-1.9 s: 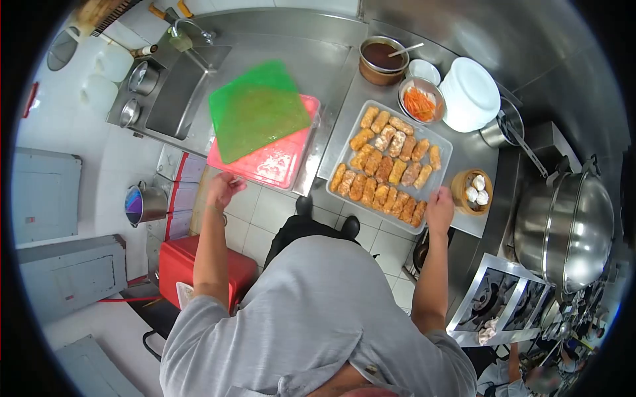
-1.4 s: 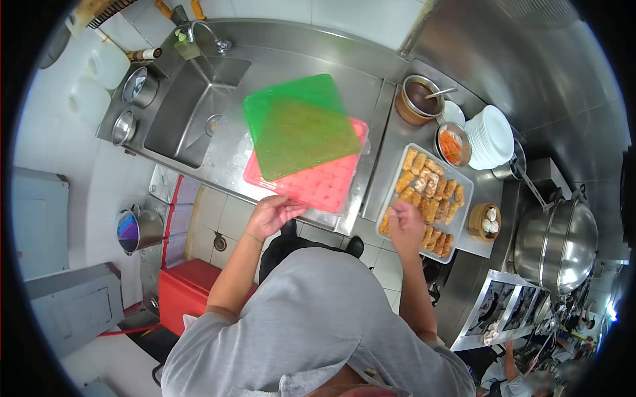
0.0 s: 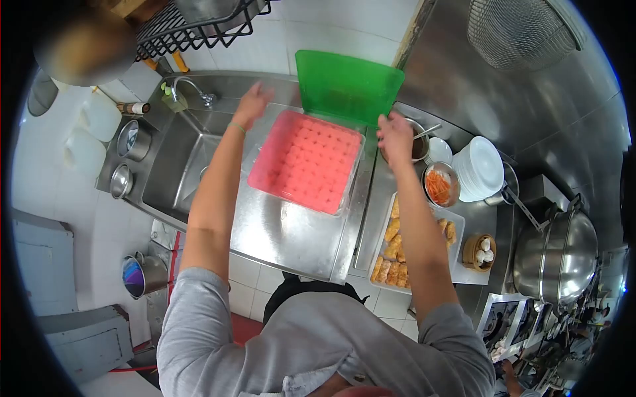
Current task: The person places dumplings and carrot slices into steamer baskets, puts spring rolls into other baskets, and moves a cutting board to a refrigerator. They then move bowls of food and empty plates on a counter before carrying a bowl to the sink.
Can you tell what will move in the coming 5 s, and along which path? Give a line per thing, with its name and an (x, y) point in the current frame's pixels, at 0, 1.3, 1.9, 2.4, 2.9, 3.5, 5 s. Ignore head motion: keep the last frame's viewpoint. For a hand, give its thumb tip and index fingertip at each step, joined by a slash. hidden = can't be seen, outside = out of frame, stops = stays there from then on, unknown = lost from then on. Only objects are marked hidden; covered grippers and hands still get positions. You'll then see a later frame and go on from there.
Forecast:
green plastic lid: (348, 87) (324, 146) stops
container with pink lid: (306, 162) (308, 180) stops
bamboo steamer basket: hidden hidden hidden hidden (155, 179) (241, 207) (241, 207)
bamboo steamer basket: hidden hidden hidden outside (171, 94) (303, 236) (314, 238)
bamboo steamer basket: hidden hidden (92, 45) (92, 45) (92, 45) (92, 45) (267, 257)
left hand: (271, 96)/(264, 92) (263, 159)/(262, 156) unknown
right hand: (377, 119)/(379, 122) (339, 196)/(348, 194) (177, 179)/(169, 146) unknown

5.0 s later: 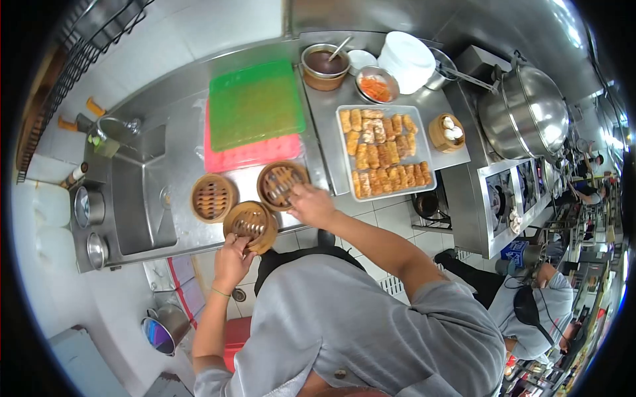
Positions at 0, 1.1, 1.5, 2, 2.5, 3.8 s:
bamboo steamer basket: (249, 227) (243, 208) stops
small white dish: hidden hidden hidden (365, 45) (295, 158) (197, 194)
left hand: (253, 256)/(249, 241) (264, 268)/(250, 257) (272, 274)/(256, 264) (271, 259)/(254, 244) (249, 244)/(236, 230) (191, 211)/(179, 199)
right hand: (292, 213)/(296, 204) (355, 66)/(367, 49) (355, 69)/(364, 50) (355, 51)/(372, 38) (307, 175)/(294, 145) (230, 215)/(228, 191)

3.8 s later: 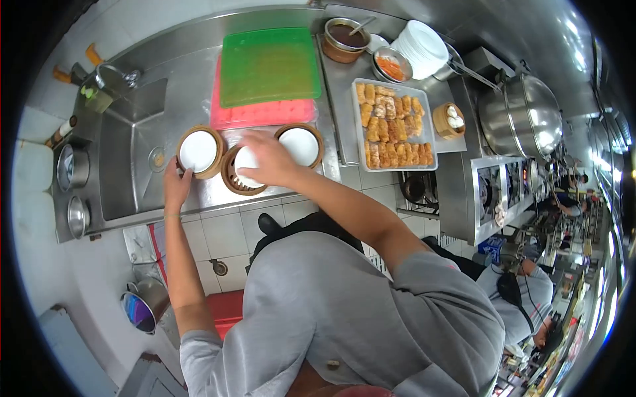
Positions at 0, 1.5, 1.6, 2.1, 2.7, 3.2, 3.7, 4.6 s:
pair of pale spring rolls: (385, 107) (388, 105) (390, 105) (392, 103) (376, 96) (248, 160) (246, 166) (248, 166)
pair of golden spring rolls: (413, 125) (425, 125) (427, 125) (430, 128) (418, 121) (303, 142) (296, 142) (296, 142)
left hand: (190, 168)/(177, 155) (403, 108)/(395, 93) (405, 110)/(396, 92) (409, 116)/(399, 93) (384, 110)/(376, 83) (262, 164)/(235, 147) (240, 179)/(229, 155) (381, 95)/(376, 90)
right hand: (241, 171)/(241, 145) (422, 132)/(433, 121) (424, 131)/(435, 121) (428, 132)/(439, 122) (416, 127)/(425, 115) (303, 155)/(311, 131) (264, 168)/(266, 164) (398, 100)/(397, 96)

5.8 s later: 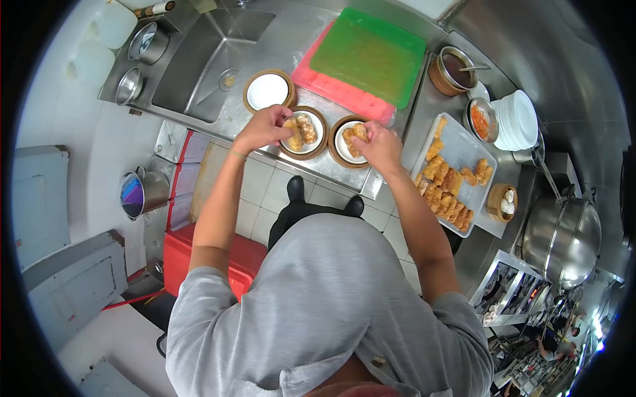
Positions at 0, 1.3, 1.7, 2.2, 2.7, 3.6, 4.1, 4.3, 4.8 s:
green plastic lid: (369, 56) (369, 56) (369, 56) (369, 56) (369, 56) (374, 57) (403, 117) (433, 169) (456, 179)
golden spring roll: (440, 128) (441, 130) (450, 115) (243, 72) (258, 82) hidden hidden (272, 92) (272, 92)
pair of golden spring rolls: (483, 171) (480, 159) (478, 155) (281, 92) (272, 92) stops
left hand: (292, 133)/(292, 120) (454, 134)/(448, 130) (444, 123)/(444, 108) (251, 73)/(243, 62) (265, 78)/(254, 76) (318, 53)/(314, 48) (328, 107)/(327, 106) (371, 171)/(372, 167) (415, 183)/(412, 177)
right hand: (354, 140)/(366, 128) (481, 165)/(490, 166) (477, 160)/(490, 159) (278, 101)/(296, 82) (275, 108)/(284, 88) (407, 101)/(413, 102) (446, 178)/(446, 178) (460, 230)/(462, 228) (478, 232)/(480, 231)

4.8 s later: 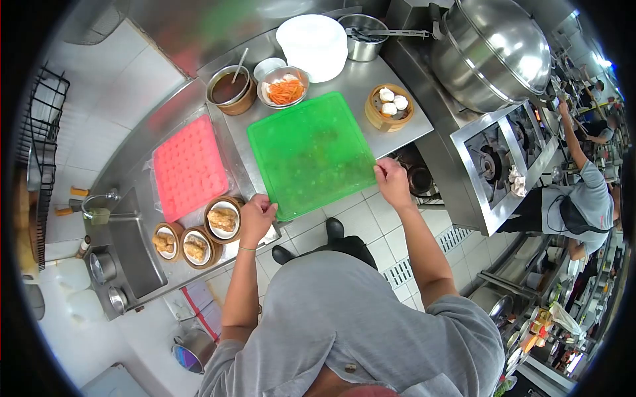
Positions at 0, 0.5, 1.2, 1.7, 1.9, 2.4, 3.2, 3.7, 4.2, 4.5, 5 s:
green plastic lid: (311, 155) (311, 154) (315, 154) (314, 156) (317, 165) (355, 203) (484, 366) (498, 383) outside outside outside
clear plastic tray of spring rolls: (312, 159) (312, 159) (312, 159) (323, 161) (322, 173) (375, 252) (503, 391) (515, 390) outside outside outside
left hand: (274, 204)/(270, 202) (274, 201)/(267, 198) (274, 199)/(266, 196) (280, 201)/(274, 207) (280, 208)/(273, 214) (285, 239)/(293, 223) (485, 357)/(485, 349) (504, 372)/(501, 370) outside outside outside/(516, 396)
right hand: (376, 168)/(378, 164) (378, 172)/(380, 171) (378, 172)/(381, 171) (375, 168)/(368, 180) (379, 179)/(371, 191) (406, 273)/(399, 267) (501, 380)/(491, 377) outside outside outside outside

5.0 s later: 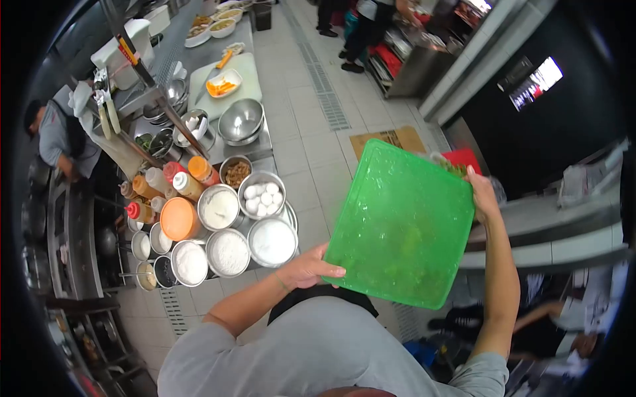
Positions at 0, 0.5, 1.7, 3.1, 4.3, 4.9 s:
green plastic lid: (401, 225) (395, 112) outside outside outside outside
clear plastic tray of spring rolls: (401, 229) (398, 112) outside outside outside outside
left hand: (343, 273)/(354, 249) (377, 147)/(372, 139) outside outside outside outside
right hand: (471, 170)/(462, 185) (408, 63)/(416, 79) outside outside outside outside

